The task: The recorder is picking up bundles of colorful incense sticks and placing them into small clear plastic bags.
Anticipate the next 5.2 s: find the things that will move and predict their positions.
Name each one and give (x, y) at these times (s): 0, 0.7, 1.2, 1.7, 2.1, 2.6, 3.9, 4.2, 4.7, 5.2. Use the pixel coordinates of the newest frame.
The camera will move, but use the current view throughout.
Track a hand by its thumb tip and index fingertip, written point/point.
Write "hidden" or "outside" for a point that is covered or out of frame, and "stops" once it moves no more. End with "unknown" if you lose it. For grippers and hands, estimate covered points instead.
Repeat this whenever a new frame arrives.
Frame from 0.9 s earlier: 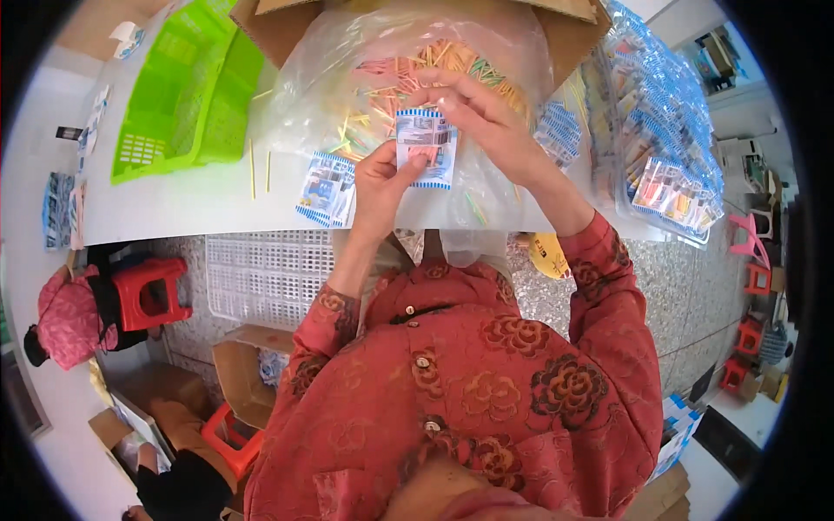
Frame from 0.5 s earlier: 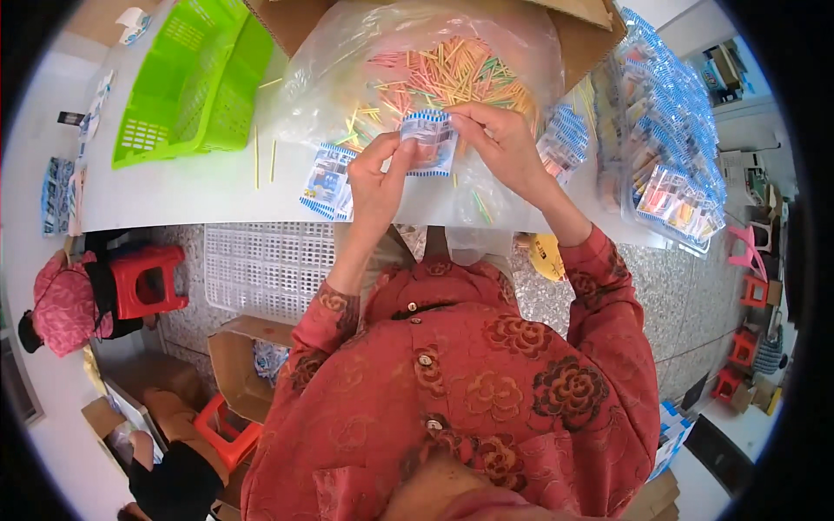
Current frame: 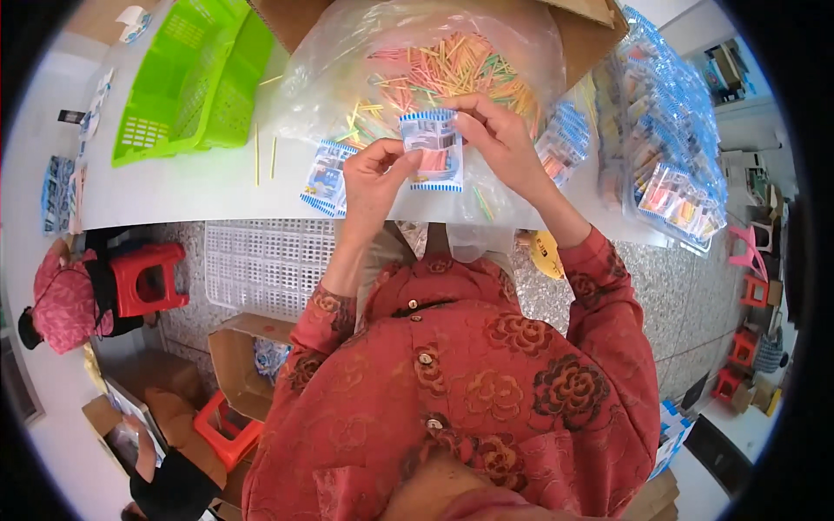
blue-striped plastic bag with colorful sticks: (431, 150) (441, 148) (402, 137) (380, 142) (390, 146) (422, 154) (425, 161) (423, 162) (436, 162) (552, 168)
left hand: (413, 156)/(413, 149) (425, 163)/(424, 158) (399, 155)/(400, 152) (378, 160)/(376, 157) (387, 165)/(387, 160) (409, 173)/(408, 167) (416, 176)/(417, 167) (417, 178)/(418, 168) (425, 184)/(429, 175) (412, 188)/(414, 173)
right hand: (455, 121)/(446, 117) (449, 148)/(439, 139) (467, 138)/(458, 123) (474, 142)/(464, 134) (470, 139)/(463, 134) (463, 110)/(459, 102) (438, 136)/(434, 129) (439, 132)/(418, 121) (451, 158)/(440, 132) (555, 163)/(556, 149)

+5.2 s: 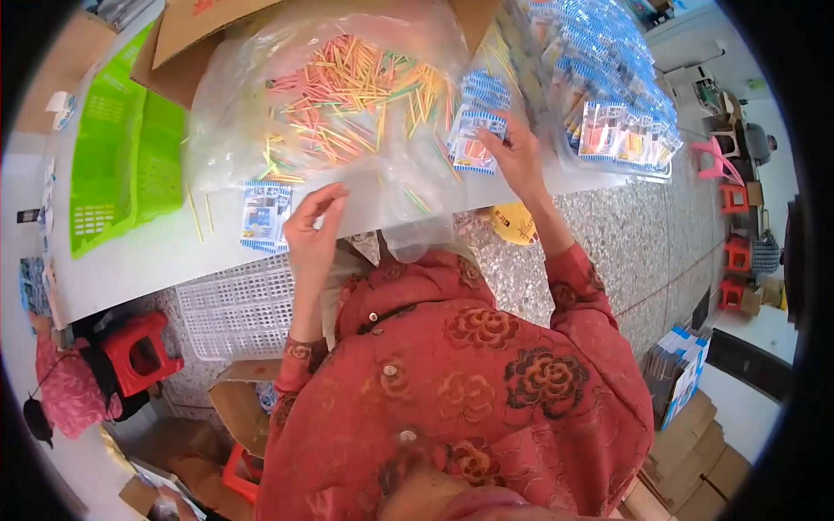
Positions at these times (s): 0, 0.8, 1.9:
empty blue-striped plastic bag: (266, 215) (272, 212) (338, 211)
left hand: (339, 203)/(338, 187) (256, 212)/(241, 212) (340, 219)/(335, 219)
right hand: (479, 134)/(478, 120) (498, 128)/(509, 108) (337, 192)/(340, 182)

